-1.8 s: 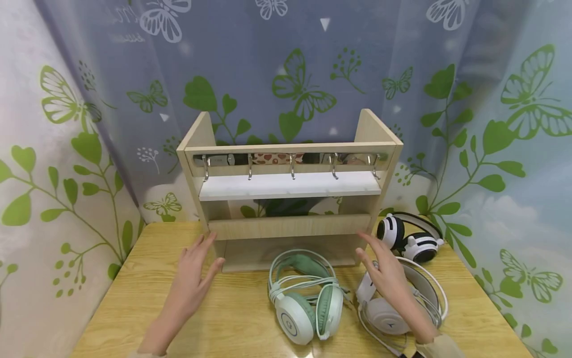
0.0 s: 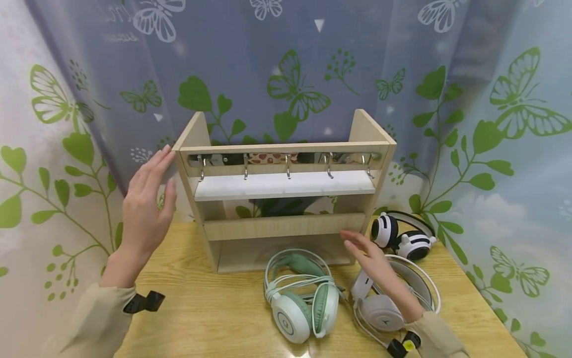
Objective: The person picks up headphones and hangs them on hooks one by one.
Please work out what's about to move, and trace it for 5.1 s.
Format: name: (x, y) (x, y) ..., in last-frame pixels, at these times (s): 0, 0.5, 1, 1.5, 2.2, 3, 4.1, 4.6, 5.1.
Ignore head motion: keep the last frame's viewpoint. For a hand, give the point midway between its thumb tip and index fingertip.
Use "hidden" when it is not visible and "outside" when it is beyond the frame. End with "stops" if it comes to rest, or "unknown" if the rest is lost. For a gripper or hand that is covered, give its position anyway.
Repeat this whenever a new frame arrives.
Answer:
mint green headphones: (302, 295) (302, 295) (302, 295) (302, 295) (302, 295) (301, 296) (306, 302) (308, 305) (309, 306)
left hand: (180, 167) (187, 158) stops
right hand: (340, 234) (338, 232) (336, 235) (326, 242) (320, 251) (319, 254) (321, 249) stops

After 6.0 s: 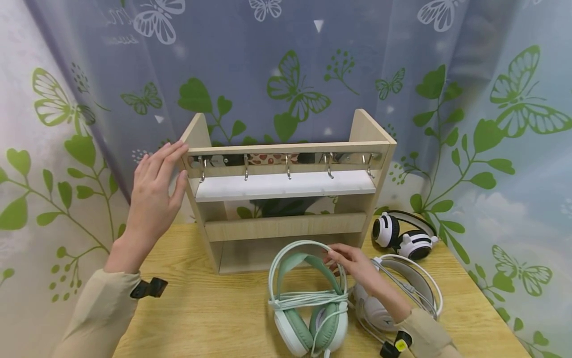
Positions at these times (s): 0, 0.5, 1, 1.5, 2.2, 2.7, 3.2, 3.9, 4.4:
mint green headphones: (308, 298) (307, 293) (307, 291) (306, 290) (304, 287) (302, 282) (296, 276) (285, 272) (276, 267)
right hand: (324, 248) (324, 245) (325, 244) (325, 244) (323, 241) (322, 237) (318, 230) (307, 224) (299, 220)

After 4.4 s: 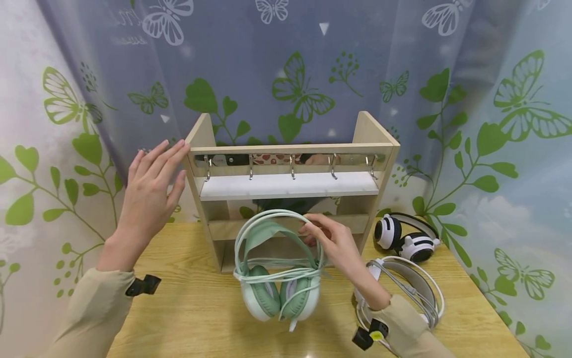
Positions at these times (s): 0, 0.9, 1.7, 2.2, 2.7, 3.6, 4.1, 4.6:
mint green headphones: (279, 266) (266, 256) (256, 252) (249, 251) (246, 249) (236, 249) (231, 245) (229, 243)
right hand: (302, 220) (291, 211) (281, 207) (274, 205) (270, 203) (261, 201) (258, 199) (257, 196)

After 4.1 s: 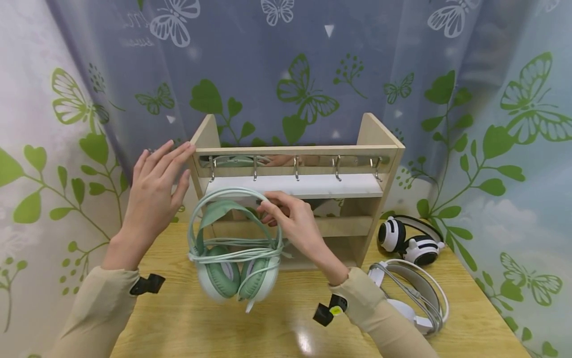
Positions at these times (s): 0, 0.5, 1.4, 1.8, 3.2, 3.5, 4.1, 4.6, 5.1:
mint green headphones: (235, 246) (233, 244) (226, 240) (223, 236) (221, 231) (222, 228) stops
right hand: (262, 200) (261, 197) (256, 193) (254, 191) (246, 189) (245, 188) (248, 188) (249, 189) (257, 193)

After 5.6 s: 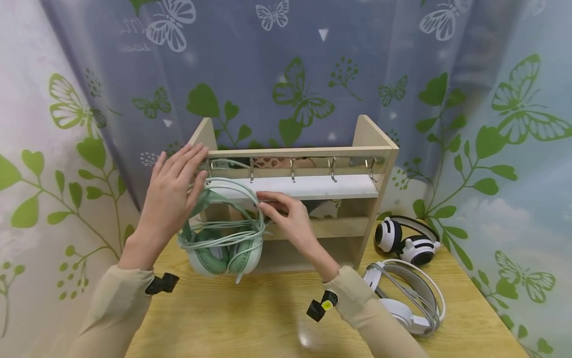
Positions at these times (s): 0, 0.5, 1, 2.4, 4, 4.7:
right hand: (261, 199) (269, 199) (290, 199) (337, 205) (401, 226) (411, 244)

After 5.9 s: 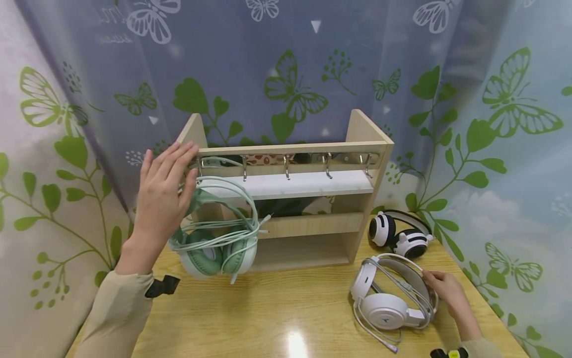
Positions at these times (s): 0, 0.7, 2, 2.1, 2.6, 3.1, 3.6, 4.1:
white headphones with gray cable: (393, 293) (393, 293) (383, 286) (384, 285) (384, 286) (387, 284) (386, 283) (381, 284)
right hand: (418, 266) (420, 266) (416, 262) (416, 263) (416, 264) (419, 257) (417, 251) (405, 241)

